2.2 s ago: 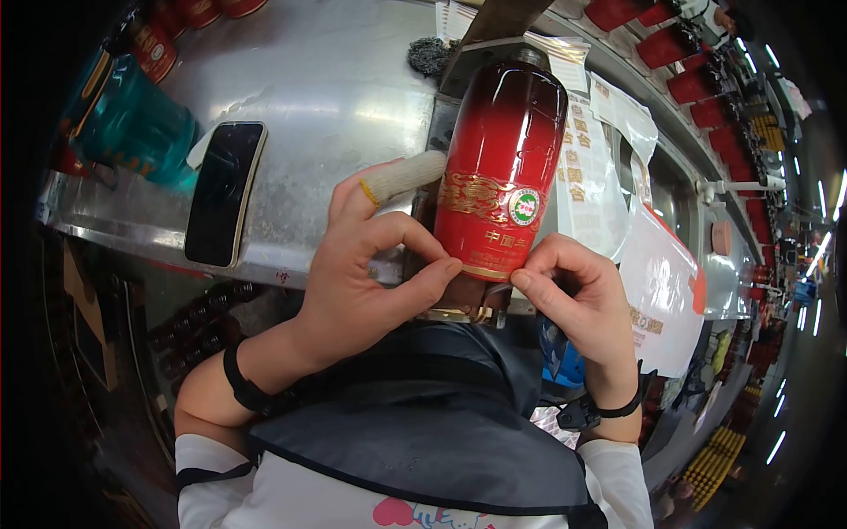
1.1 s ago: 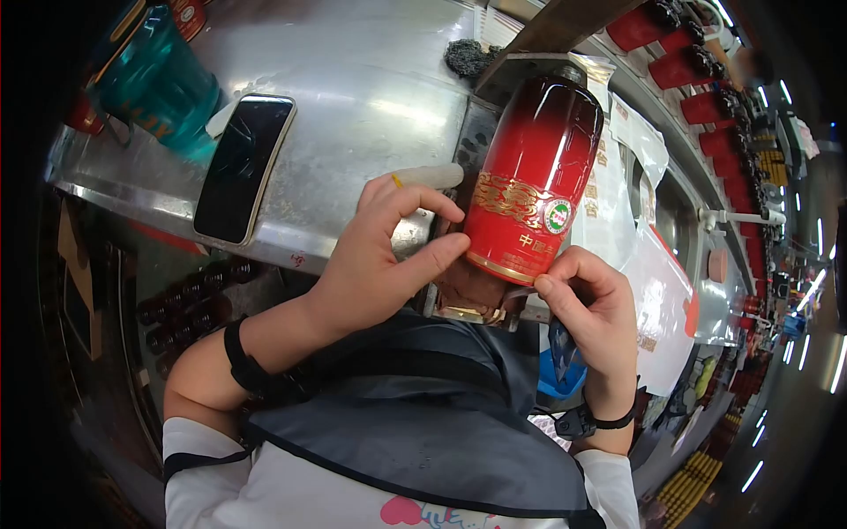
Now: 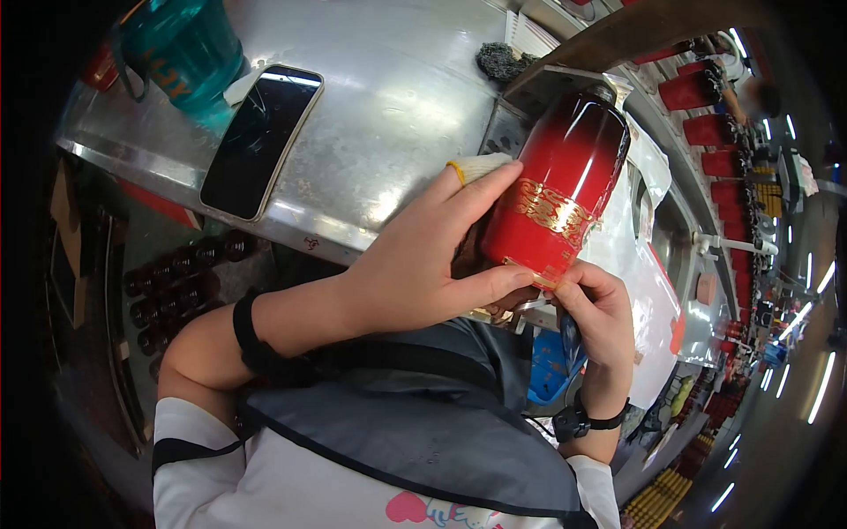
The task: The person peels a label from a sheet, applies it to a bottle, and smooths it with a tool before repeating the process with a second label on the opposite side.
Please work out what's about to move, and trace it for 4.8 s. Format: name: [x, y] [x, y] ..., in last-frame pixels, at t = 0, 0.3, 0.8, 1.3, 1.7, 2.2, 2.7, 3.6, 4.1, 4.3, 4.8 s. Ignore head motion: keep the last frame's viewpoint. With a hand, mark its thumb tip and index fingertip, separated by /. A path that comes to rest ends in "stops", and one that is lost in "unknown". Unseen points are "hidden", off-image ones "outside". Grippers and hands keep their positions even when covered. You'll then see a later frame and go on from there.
red and black glass bottle: [559, 190] [566, 191] [560, 182] [567, 182] [576, 187] [589, 180] [580, 182] [572, 180] [569, 177] [584, 180] [584, 182]
blue squeegee card: [570, 337] [572, 342] [567, 333] [573, 335] [577, 333] [580, 335] [596, 347] [578, 334] [579, 340] [594, 346] [601, 348]
left hand: [512, 285]/[512, 167] [504, 341]/[530, 315] [464, 308]/[495, 288] [491, 320]/[532, 316] [485, 302]/[518, 293] [537, 270]/[598, 216] [522, 272]/[575, 183] [504, 262]/[531, 172] [511, 297]/[561, 295] [527, 270]/[599, 208] [525, 276]/[582, 186]
right hand: [555, 283]/[550, 290] [559, 285]/[553, 292] [551, 280]/[547, 287] [555, 283]/[551, 288] [559, 287]/[555, 290] [560, 287]/[560, 289] [576, 299]/[580, 301] [557, 283]/[559, 284] [557, 282]/[557, 285] [567, 296]/[570, 298] [578, 299]/[584, 299]

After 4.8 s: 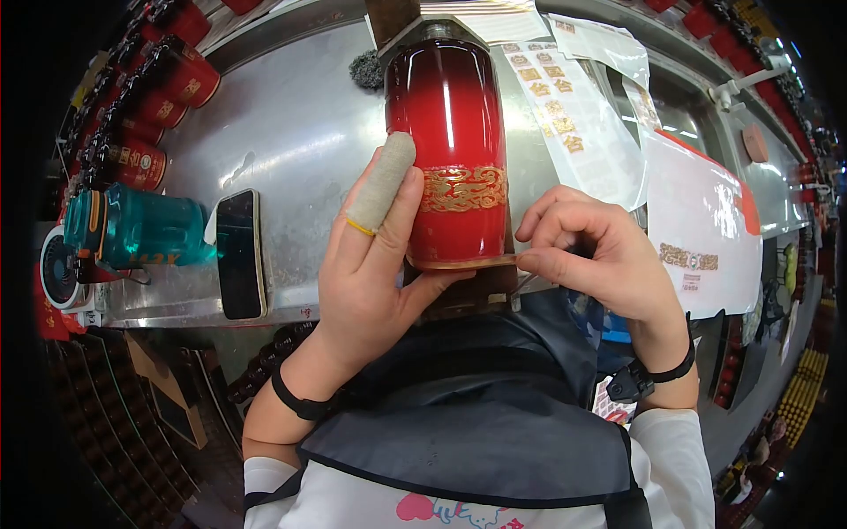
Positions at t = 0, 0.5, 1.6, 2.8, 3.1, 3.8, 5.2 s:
blue squeegee card: [585, 312] [583, 309] [560, 299] [554, 304] [555, 303] [578, 308] [571, 302]
left hand: [461, 270]/[425, 163] [461, 269]/[412, 168] [438, 291]/[459, 273] [419, 314]/[443, 291] [463, 296]/[495, 269] [450, 262]/[413, 169] [433, 273]/[417, 213]
right hand: [524, 269]/[539, 263] [528, 263]/[542, 261] [501, 255]/[515, 253] [499, 258]/[512, 255] [499, 257]/[513, 254] [523, 261]/[537, 258] [512, 252]/[522, 250]

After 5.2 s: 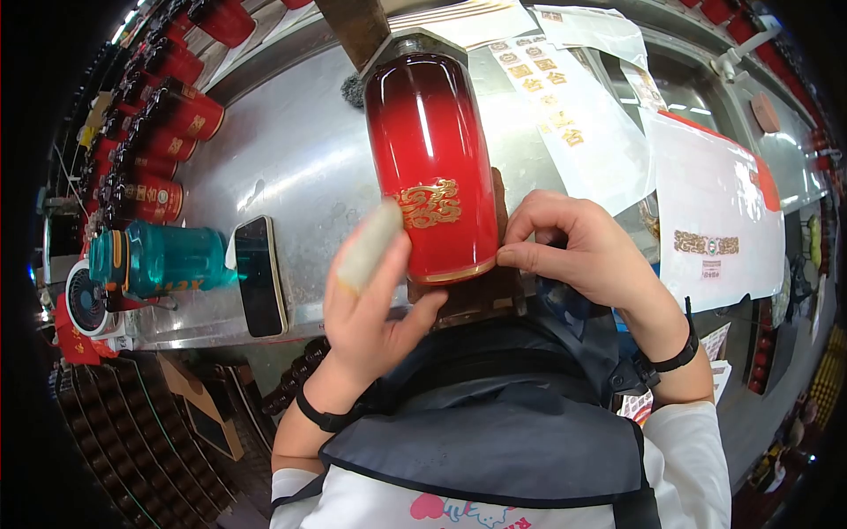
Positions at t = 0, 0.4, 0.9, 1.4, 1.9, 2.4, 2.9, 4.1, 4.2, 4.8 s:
thin gold strip label: [461, 275] [449, 277] [456, 275] [463, 273] [455, 273] [458, 273] [457, 273] [441, 277] [478, 267] [464, 272]
left hand: [431, 285]/[404, 230] [462, 307]/[483, 294] [474, 312]/[489, 285] [448, 274]/[409, 198] [441, 266]/[388, 198] [432, 268]/[382, 202] [432, 268]/[380, 203] [455, 309]/[482, 293] [441, 319]/[463, 296] [458, 265]/[458, 197]

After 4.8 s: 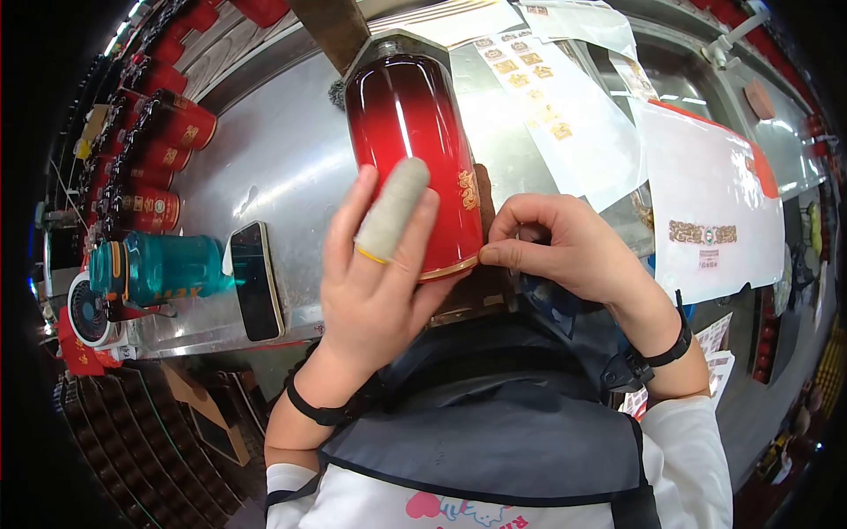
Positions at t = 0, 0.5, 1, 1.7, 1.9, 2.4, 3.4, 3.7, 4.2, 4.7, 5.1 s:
thin gold strip label: [450, 270] [445, 271] [443, 271] [444, 271] [449, 270] [430, 272] [429, 274] [451, 269] [441, 271] [447, 271] [453, 269]
blue squeegee card: [552, 299] [561, 311] [555, 305] [549, 290] [545, 295] [542, 292] [543, 293] [540, 293] [563, 217] [501, 182] [516, 138]
left hand: [443, 263]/[438, 194] [439, 272]/[395, 195] [438, 271]/[392, 196] [417, 301]/[392, 259] [419, 316]/[424, 295] [454, 313]/[470, 298] [441, 303]/[468, 284] [413, 315]/[437, 295] [391, 317]/[401, 292] [387, 307]/[411, 288] [393, 315]/[417, 300]
right hand: [488, 256]/[498, 254] [494, 262]/[500, 263] [487, 259]/[495, 259] [482, 245]/[486, 226] [479, 245]/[488, 226] [480, 245]/[490, 228] [477, 246]/[487, 230] [476, 247]/[486, 231] [492, 161]/[487, 147] [375, 150]/[427, 112] [415, 113]/[426, 137]

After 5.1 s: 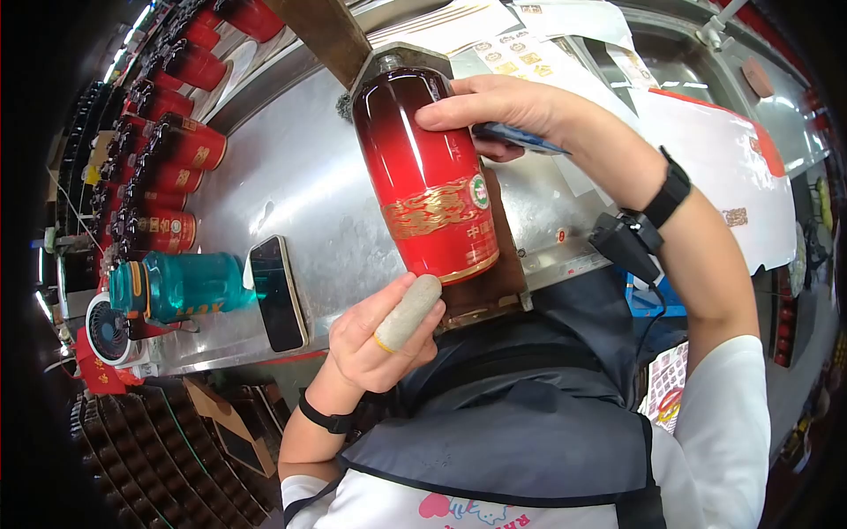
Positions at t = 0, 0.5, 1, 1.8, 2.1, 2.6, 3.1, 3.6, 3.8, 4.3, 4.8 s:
red and black glass bottle: [423, 172] [425, 170] [423, 171] [425, 170] [423, 166] [415, 155] [419, 168] [419, 166] [416, 167] [400, 172] [399, 170]
thin gold strip label: [470, 270] [470, 269] [469, 271] [474, 269] [470, 271] [472, 272] [441, 284] [428, 273] stops
blue squeegee card: [521, 139] [523, 144] [517, 149] [521, 168] [511, 155] [635, 69] [579, 19] [559, 6] outside [503, 154] [511, 163]
square gold character label: hidden hidden hidden hidden hidden hidden hidden hidden outside [408, 133] [420, 136]
left hand: [415, 318]/[438, 302] [411, 317]/[440, 301] [411, 317]/[441, 300] [416, 318]/[448, 299] [415, 319]/[441, 300] [470, 266]/[484, 209] [463, 292]/[388, 173] [463, 295]/[387, 173] [467, 289]/[363, 157] [465, 285]/[339, 148] [403, 134]/[346, 100]
right hand: [423, 121]/[435, 144] [428, 124]/[451, 155] [425, 130]/[438, 154] [405, 157]/[452, 148] [414, 139]/[399, 141] [550, 29]/[560, 48] [535, 14]/outside [520, 4]/outside outside [421, 149]/[409, 100] [423, 153]/[414, 62]

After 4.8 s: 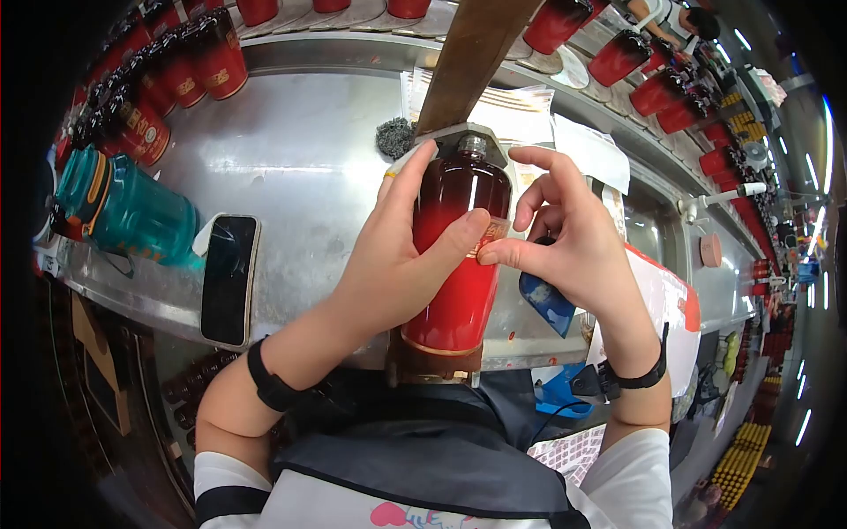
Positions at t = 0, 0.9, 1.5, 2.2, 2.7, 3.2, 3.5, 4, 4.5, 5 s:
blue squeegee card: [547, 298] [525, 313] [536, 280] [502, 311] [506, 308] [506, 307] [511, 307] [514, 287] [522, 282] [519, 282]
square gold character label: [488, 238] [474, 241] [471, 237] stops
left hand: [488, 236]/[431, 153] [470, 217]/[436, 151] [416, 185]/[432, 161] [471, 216]/[439, 167] [465, 216]/[436, 167] [468, 215]/[446, 168] [464, 211]/[439, 164] [472, 216]/[433, 160] [466, 213]/[432, 161] [460, 203]/[433, 161]
right hand: [485, 254]/[515, 172] [485, 242]/[498, 188] [562, 228]/[517, 228] [504, 307]/[516, 285] [505, 301]/[522, 284] [506, 300]/[522, 283] [517, 290]/[524, 276] [488, 225]/[500, 184] [500, 212]/[497, 183] [489, 209]/[492, 186]

